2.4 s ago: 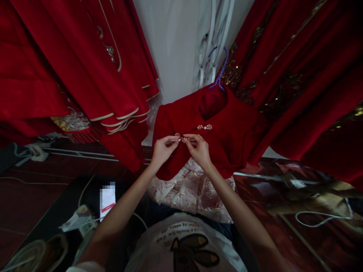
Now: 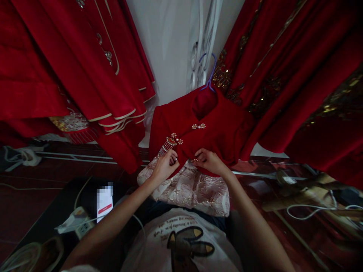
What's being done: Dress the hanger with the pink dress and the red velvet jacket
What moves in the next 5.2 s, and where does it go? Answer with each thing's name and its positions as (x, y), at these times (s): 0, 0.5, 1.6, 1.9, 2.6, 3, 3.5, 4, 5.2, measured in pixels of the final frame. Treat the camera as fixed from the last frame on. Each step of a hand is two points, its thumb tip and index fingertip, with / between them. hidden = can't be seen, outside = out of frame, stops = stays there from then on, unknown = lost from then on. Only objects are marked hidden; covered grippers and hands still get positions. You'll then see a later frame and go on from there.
left hand: (176, 162)/(177, 158) (180, 166)/(180, 164) (181, 163)/(181, 161) (178, 158)/(177, 154) (183, 164)/(183, 162) (183, 163)/(182, 162) (176, 145)/(178, 140) (178, 139)/(180, 139) (202, 128)/(202, 127)
right hand: (194, 163)/(196, 158) (187, 165)/(187, 161) (185, 160)/(183, 158) (188, 164)/(188, 158) (187, 163)/(187, 159) (187, 162)/(186, 159) (191, 164)/(190, 160) (193, 163)/(192, 160) (198, 162)/(198, 160)

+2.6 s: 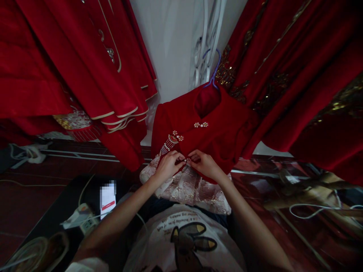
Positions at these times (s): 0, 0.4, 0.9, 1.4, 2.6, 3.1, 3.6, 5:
red velvet jacket: (201, 132) (200, 132) (201, 134) (202, 133) (206, 135) (203, 114) (209, 110) (160, 151)
pink brocade dress: (186, 188) (186, 188) (186, 188) (186, 188) (186, 188) (186, 188) (195, 166) (193, 173)
purple wire hanger: (212, 79) (212, 79) (212, 79) (212, 79) (212, 79) (212, 79) (211, 92) (208, 95)
left hand: (185, 162)/(185, 161) (185, 161)/(184, 161) (179, 144)/(180, 139) (180, 138)/(182, 138) (205, 126)/(205, 126) unknown
right hand: (189, 162)/(189, 157) (189, 160)/(188, 158) (194, 162)/(193, 159) (196, 162)/(194, 159) (200, 160)/(200, 158) (211, 120)/(232, 114) (245, 105)/(249, 113) (264, 136)/(258, 139)

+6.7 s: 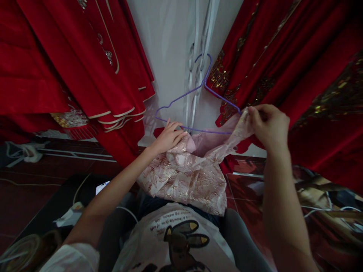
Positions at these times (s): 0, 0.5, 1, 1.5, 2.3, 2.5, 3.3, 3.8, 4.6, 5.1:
red velvet jacket: (152, 149) (152, 149) (152, 149) (152, 149) (147, 143) (142, 132) (172, 121) (171, 125) (183, 111) (194, 110)
pink brocade dress: (187, 172) (187, 170) (186, 166) (187, 165) (187, 165) (187, 163) (187, 165) (185, 177) stops
purple wire hanger: (201, 97) (202, 94) (202, 94) (202, 95) (202, 94) (202, 94) (203, 92) (201, 83) stops
left hand: (185, 136)/(185, 136) (164, 122)/(167, 124) (147, 116)/(149, 116) (156, 99)/(159, 103) (157, 131)/(154, 131) (155, 106)/(153, 105) (194, 89)/(186, 96) (177, 106)/(174, 112) (174, 106)/(170, 112) (176, 110)/(174, 113)
right hand: (251, 111)/(249, 112) (239, 106)/(236, 107) (239, 106)/(237, 106) (236, 108)/(234, 110) (234, 108)/(233, 110) (235, 109)/(233, 110) (227, 111)/(230, 113) (214, 107)/(215, 114) (231, 105)/(232, 96) (258, 129)/(256, 113)

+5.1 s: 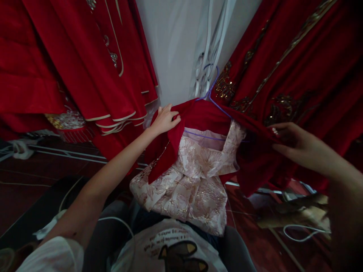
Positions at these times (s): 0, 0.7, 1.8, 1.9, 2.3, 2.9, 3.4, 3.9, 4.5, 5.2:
red velvet jacket: (199, 121) (203, 138) (204, 143) stops
left hand: (179, 118)/(177, 121) (187, 126)/(182, 125) (196, 143)/(190, 136) (196, 143)/(190, 138) (196, 143)/(193, 140) (198, 146)/(199, 143) (199, 145)/(199, 144) (201, 145)/(202, 146) (173, 144)/(175, 145) (179, 148)/(175, 145)
right hand: (265, 146)/(264, 128) (206, 142)/(208, 139) (203, 147)/(202, 137) (202, 146)/(201, 138) (201, 143)/(201, 137) (204, 142)/(202, 135) (203, 144)/(203, 133) (203, 144)/(203, 132) (223, 159)/(221, 147) (194, 173)/(194, 163)

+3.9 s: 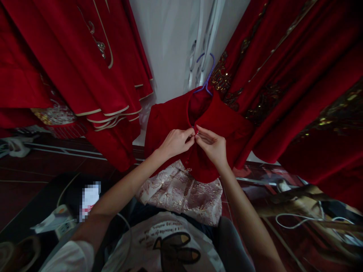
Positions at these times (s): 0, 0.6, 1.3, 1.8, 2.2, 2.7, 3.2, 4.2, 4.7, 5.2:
left hand: (194, 139)/(196, 139) (166, 138)/(169, 139) (173, 143)/(169, 139) (173, 139)/(173, 138) (173, 142)/(173, 138) (170, 142)/(171, 139) (164, 166)/(164, 159) (172, 170)/(170, 165) (171, 166)/(171, 163) (156, 145)/(155, 142)
right hand: (196, 137)/(196, 126) (217, 152)/(215, 141) (186, 166)/(186, 156) (177, 142)/(175, 137) (177, 140)/(175, 138) (178, 143)/(177, 139) (187, 165)/(189, 158) (175, 164)/(175, 161) (174, 162)/(173, 160) (201, 150)/(199, 149)

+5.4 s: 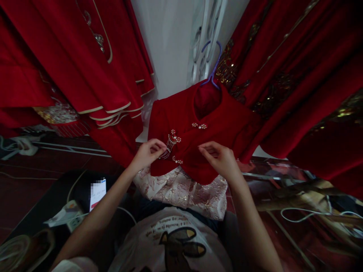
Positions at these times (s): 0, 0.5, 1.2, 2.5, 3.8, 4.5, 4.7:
red velvet jacket: (201, 134) (200, 133) (202, 132) (204, 136) (201, 105) (202, 103) (202, 110)
pink brocade dress: (181, 191) (181, 191) (181, 191) (181, 191) (181, 191) (192, 167) (191, 166)
purple wire hanger: (212, 76) (212, 76) (212, 76) (212, 76) (212, 76) (212, 76) (212, 87)
left hand: (166, 150)/(165, 149) (179, 163)/(175, 162) (176, 138)/(179, 132) (203, 128)/(203, 126) (182, 109)/(181, 108) (183, 107)/(170, 100) (175, 111)/(161, 105)
right hand: (200, 151)/(198, 150) (180, 162)/(181, 160) (190, 165)/(191, 163) (206, 178)/(203, 175) (230, 116)/(247, 108) (234, 105)/(247, 106) (232, 111)/(242, 121)

